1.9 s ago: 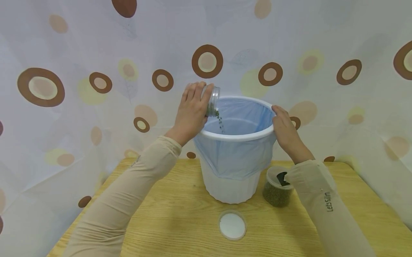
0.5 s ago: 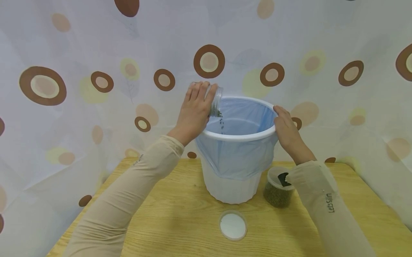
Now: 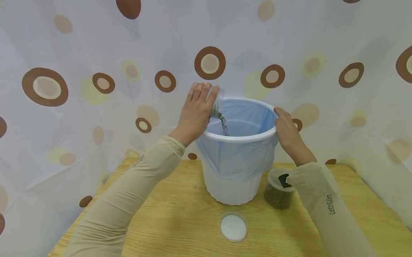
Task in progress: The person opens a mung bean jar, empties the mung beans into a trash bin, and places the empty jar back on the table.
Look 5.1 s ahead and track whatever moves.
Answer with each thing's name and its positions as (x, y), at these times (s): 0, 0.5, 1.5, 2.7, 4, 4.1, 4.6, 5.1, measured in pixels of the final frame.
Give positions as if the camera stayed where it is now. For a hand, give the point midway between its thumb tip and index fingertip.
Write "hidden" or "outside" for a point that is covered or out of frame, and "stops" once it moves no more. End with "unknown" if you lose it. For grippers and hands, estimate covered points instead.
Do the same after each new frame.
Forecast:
open clear plastic jar: (211, 101) (211, 100) (211, 100) (212, 100) (213, 100) (213, 101) (216, 98) (220, 83)
left hand: (217, 100) (216, 98) (217, 98) (218, 98) (224, 101) (224, 101) (227, 100) (231, 86)

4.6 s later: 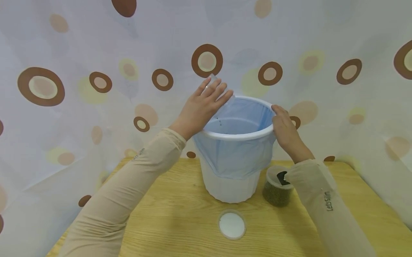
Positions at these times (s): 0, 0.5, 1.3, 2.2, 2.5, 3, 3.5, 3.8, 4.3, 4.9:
open clear plastic jar: (213, 96) (217, 81) (218, 82) (215, 94) (214, 96) (209, 97) (205, 96) (202, 96) (195, 92) (182, 94)
left hand: (225, 98) (228, 84) (227, 87) (224, 95) (222, 97) (218, 96) (213, 98) (209, 97) (201, 94) (188, 93)

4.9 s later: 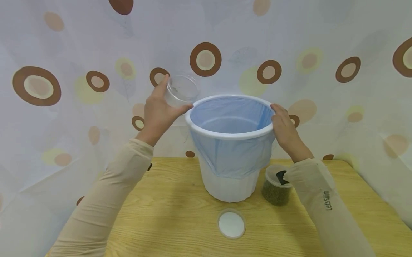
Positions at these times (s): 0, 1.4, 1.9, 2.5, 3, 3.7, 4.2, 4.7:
open clear plastic jar: (181, 93) (164, 105) (163, 121) (167, 144) (174, 154) (182, 168) (187, 179) (190, 188)
left hand: (186, 92) (173, 105) (170, 121) (174, 142) (180, 151) (187, 164) (192, 176) (194, 184)

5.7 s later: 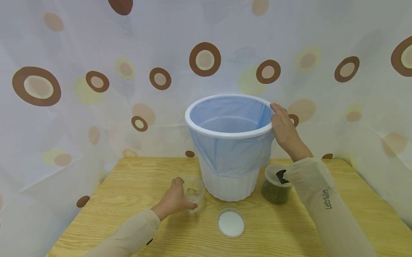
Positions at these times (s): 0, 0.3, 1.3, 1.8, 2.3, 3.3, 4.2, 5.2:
left hand: (196, 191) (197, 191) (195, 189) (197, 182) (207, 187) (229, 197) (256, 200) (270, 191)

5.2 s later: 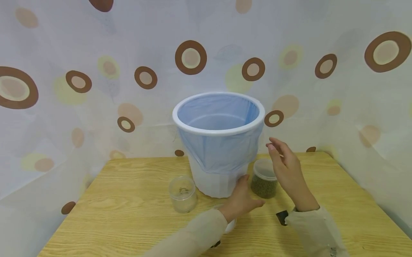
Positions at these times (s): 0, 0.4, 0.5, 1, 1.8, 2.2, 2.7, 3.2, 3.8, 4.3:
lidded jar of mung beans: (265, 179) (265, 179) (265, 179) (265, 179) (265, 178) (265, 178) (265, 180) (264, 183) (266, 189) (262, 196)
left hand: (258, 185) (261, 181) (262, 180) (266, 178) (267, 176) (267, 176) (267, 178) (267, 182) (267, 189) (267, 197)
right hand: (272, 141) (272, 141) (272, 142) (272, 143) (271, 145) (271, 146) (269, 149) (264, 153) (259, 158) (257, 160)

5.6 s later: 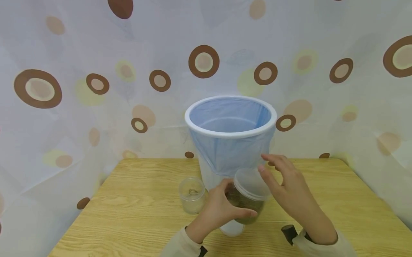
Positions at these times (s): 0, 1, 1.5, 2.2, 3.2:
lidded jar of mung beans: (247, 196) (240, 186) (241, 188) (242, 188) (243, 191)
left hand: (251, 194) (244, 189) (242, 188) (246, 190) (249, 192)
right hand: (262, 160) (247, 171) (244, 172) (242, 171) (243, 175)

